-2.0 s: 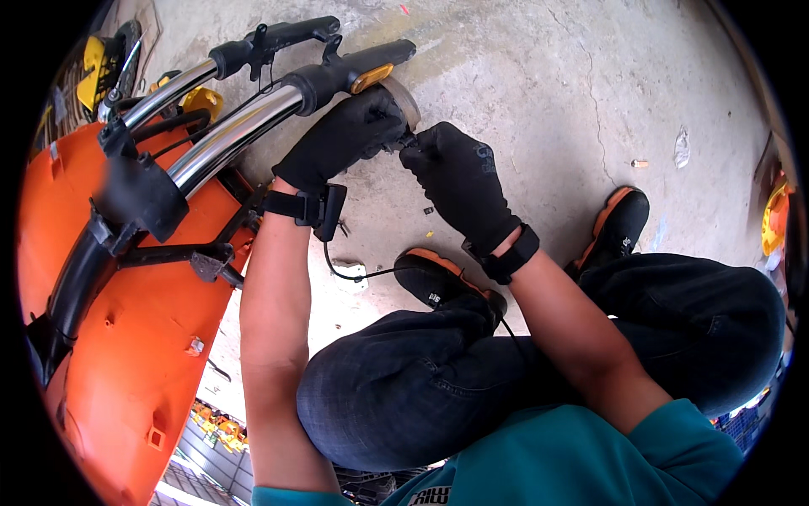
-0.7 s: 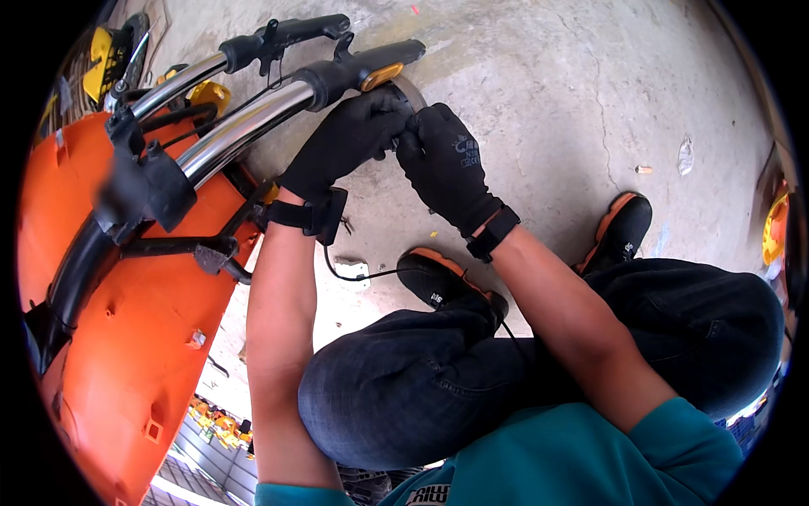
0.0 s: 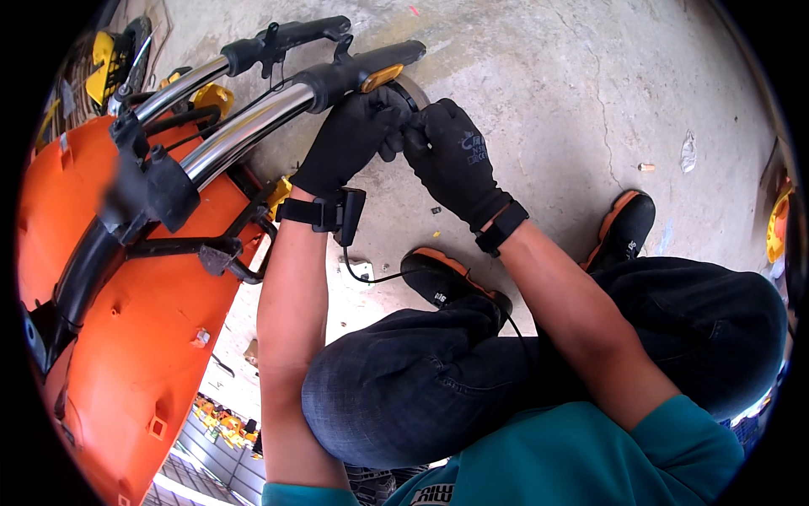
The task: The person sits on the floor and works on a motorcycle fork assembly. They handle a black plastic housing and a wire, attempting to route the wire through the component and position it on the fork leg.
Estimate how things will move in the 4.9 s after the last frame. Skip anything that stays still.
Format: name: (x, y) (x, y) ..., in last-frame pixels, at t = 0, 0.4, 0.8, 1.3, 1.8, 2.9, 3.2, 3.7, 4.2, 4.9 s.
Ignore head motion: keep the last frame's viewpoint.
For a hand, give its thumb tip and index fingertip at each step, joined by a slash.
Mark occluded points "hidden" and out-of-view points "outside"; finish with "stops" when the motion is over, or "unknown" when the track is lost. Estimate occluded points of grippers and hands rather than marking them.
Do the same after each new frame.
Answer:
left hand: (400, 111)/(403, 121) (380, 99)/(384, 96) (384, 93)/(391, 92) (385, 91)/(393, 89) (381, 95)/(388, 92) (395, 102)/(398, 102) stops
right hand: (415, 135)/(422, 130) (413, 137)/(424, 129) (412, 139)/(424, 125) (415, 149)/(425, 137) (425, 143)/(430, 126) (413, 162)/(428, 150) (421, 169)/(425, 145) (436, 116)/(437, 100) (453, 149)/(449, 143) (433, 161)/(429, 156)

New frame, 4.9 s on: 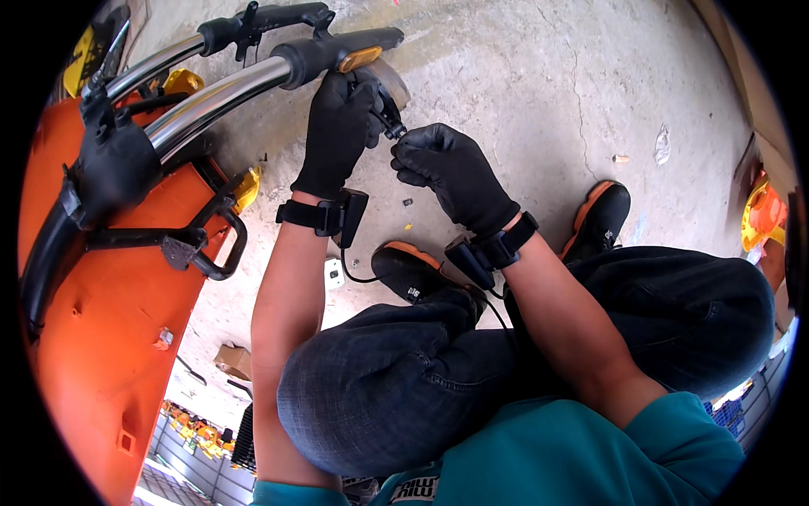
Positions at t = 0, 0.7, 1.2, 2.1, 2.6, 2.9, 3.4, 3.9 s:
right hand: (409, 148)/(405, 143) (416, 147)/(415, 142) (410, 144)/(414, 140) (405, 131)/(405, 125) (409, 134)/(407, 125) (426, 143)/(422, 138) (411, 154)/(416, 149) (407, 147)/(410, 146)

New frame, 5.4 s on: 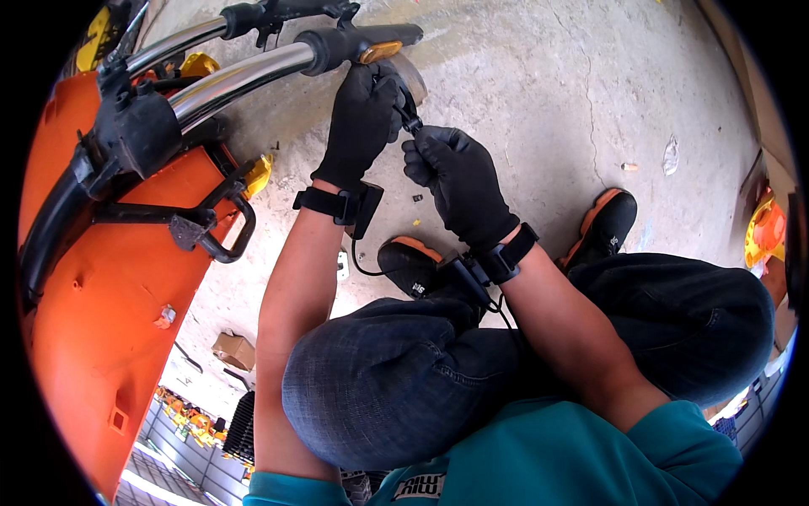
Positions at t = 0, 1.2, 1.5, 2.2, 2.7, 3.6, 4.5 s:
left hand: (394, 80)/(398, 81) (385, 80)/(389, 83) (384, 80)/(389, 85) (380, 81)/(381, 85) (392, 82)/(393, 84) (387, 83)/(389, 81) (378, 77)/(380, 79)
right hand: (430, 133)/(418, 138) (408, 135)/(403, 146) (414, 127)/(395, 148) (408, 128)/(392, 147) (421, 122)/(404, 144) (411, 129)/(402, 148) (392, 146)/(404, 138)

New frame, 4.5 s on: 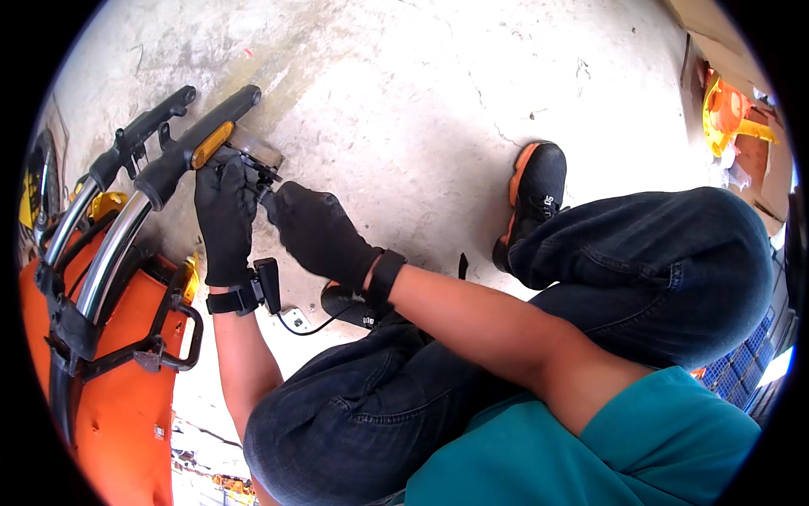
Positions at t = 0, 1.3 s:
right hand: (265, 222)/(275, 208) (269, 206)/(272, 185)

